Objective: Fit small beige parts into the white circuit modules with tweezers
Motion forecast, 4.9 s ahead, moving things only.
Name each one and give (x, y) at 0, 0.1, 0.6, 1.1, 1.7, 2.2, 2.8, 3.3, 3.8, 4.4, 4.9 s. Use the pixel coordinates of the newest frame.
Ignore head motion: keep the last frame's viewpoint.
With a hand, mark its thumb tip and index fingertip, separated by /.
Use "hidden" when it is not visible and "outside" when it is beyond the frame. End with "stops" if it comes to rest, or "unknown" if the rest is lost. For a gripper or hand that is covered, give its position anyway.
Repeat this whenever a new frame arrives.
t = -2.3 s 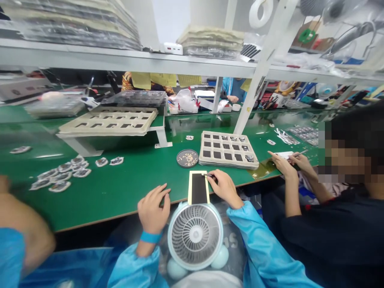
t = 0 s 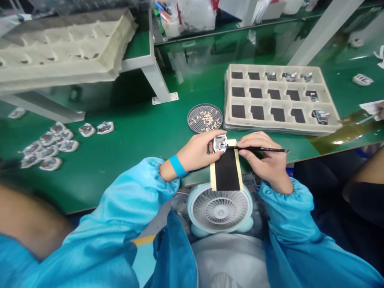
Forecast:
white plastic module housing: (220, 143) (220, 143) (220, 139) (221, 139) (221, 142) (219, 141) (213, 145) (214, 149) (217, 149) (216, 148) (213, 145)
black tweezers: (259, 149) (261, 150) (259, 155) (272, 149) (254, 143) (255, 136) (261, 136) (263, 136) (266, 142) (281, 144) (276, 143)
left hand: (219, 152)/(227, 134) (219, 152)/(226, 133) (224, 150)/(226, 130) (225, 151)/(226, 129) (226, 152)/(229, 132) (223, 151)/(228, 130) (230, 140)/(227, 137) (225, 144)/(226, 140) (223, 145)/(226, 140) (221, 147)/(226, 139) (221, 149)/(225, 138)
right hand: (240, 150)/(239, 148) (240, 151)/(239, 149) (238, 154)/(240, 152) (252, 144)/(257, 143) (235, 144)/(239, 140) (248, 127)/(251, 133) (248, 136)/(249, 137) (252, 136)/(252, 138) (249, 144)/(252, 142) (265, 141)/(268, 142) (263, 143)/(261, 142)

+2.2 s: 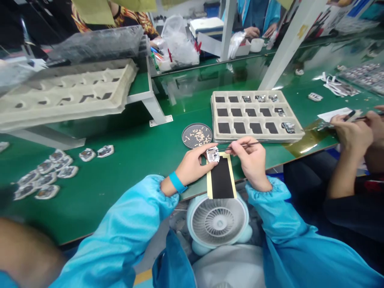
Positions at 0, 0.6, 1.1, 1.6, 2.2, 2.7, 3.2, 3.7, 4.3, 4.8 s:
black tweezers: (238, 148) (244, 147) (246, 148) (248, 152) (260, 152) (257, 152) (272, 89) (261, 99) (237, 146) (234, 148)
small circuit board: hidden hidden hidden hidden hidden hidden hidden (252, 107) (216, 151) (215, 154)
left hand: (215, 163)/(217, 145) (219, 153)/(217, 150) (216, 156)/(217, 153) (215, 157)/(217, 153) (214, 160)/(217, 152) (213, 161)/(216, 151) (215, 151)/(207, 150) (208, 146)/(209, 144) (207, 148)/(213, 145) (213, 158)/(216, 144)
right hand: (232, 142)/(235, 146) (234, 148)/(236, 148) (237, 148)/(238, 149) (235, 155)/(237, 153) (248, 151)/(250, 151) (246, 153)/(245, 152) (265, 96)/(269, 97) (252, 104)/(252, 99) (221, 154)/(223, 158) (218, 156)/(221, 160)

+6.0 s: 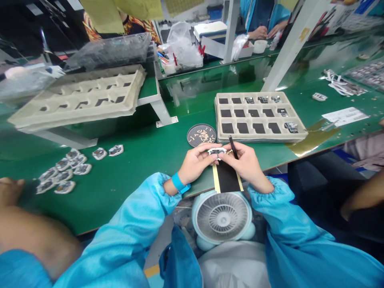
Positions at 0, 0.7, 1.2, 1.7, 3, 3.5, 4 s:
white plastic module housing: (217, 152) (216, 153) (214, 152) (210, 148) (135, 123) stops
black tweezers: (233, 147) (238, 148) (227, 155) (217, 148) (242, 152) stops
left hand: (221, 156)/(221, 146) (217, 158)/(221, 151) (215, 157)/(219, 151) (208, 151)/(212, 145) (152, 133)/(152, 134) (150, 145)/(153, 141) (172, 178)/(164, 166)
right hand: (217, 155)/(220, 151) (224, 152)/(225, 146) (221, 157)/(219, 155) (214, 152)/(214, 149) (232, 156)/(235, 154) unknown

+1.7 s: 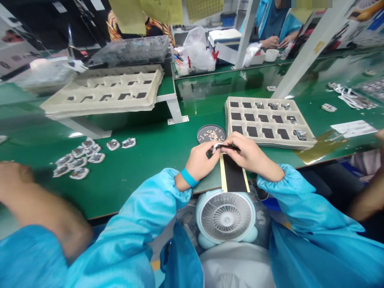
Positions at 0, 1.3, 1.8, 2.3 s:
white plastic module housing: (218, 148) (147, 118) stops
black tweezers: (229, 147) (250, 155) stops
left hand: (218, 150)/(223, 144) (163, 129)/(163, 130) (161, 140)/(164, 137) (181, 173)/(173, 161)
right hand: (225, 151)/(225, 149) (241, 157)/(242, 156) unknown

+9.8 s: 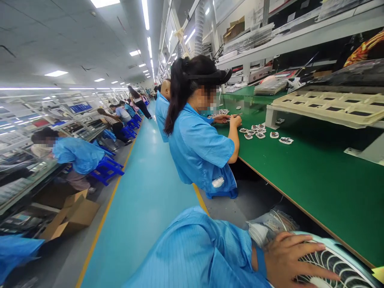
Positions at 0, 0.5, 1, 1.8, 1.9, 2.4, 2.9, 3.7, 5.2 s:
left hand: outside/(335, 275) outside/(333, 274) (317, 283)/(330, 268) (330, 275)/(341, 269) (332, 277)/(343, 271) unknown

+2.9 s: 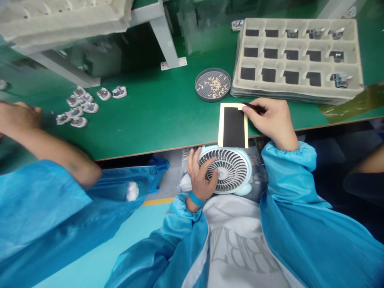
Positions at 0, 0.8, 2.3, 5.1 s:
left hand: (215, 169)/(215, 159) (217, 171)/(215, 158) (221, 174)/(214, 157) unknown

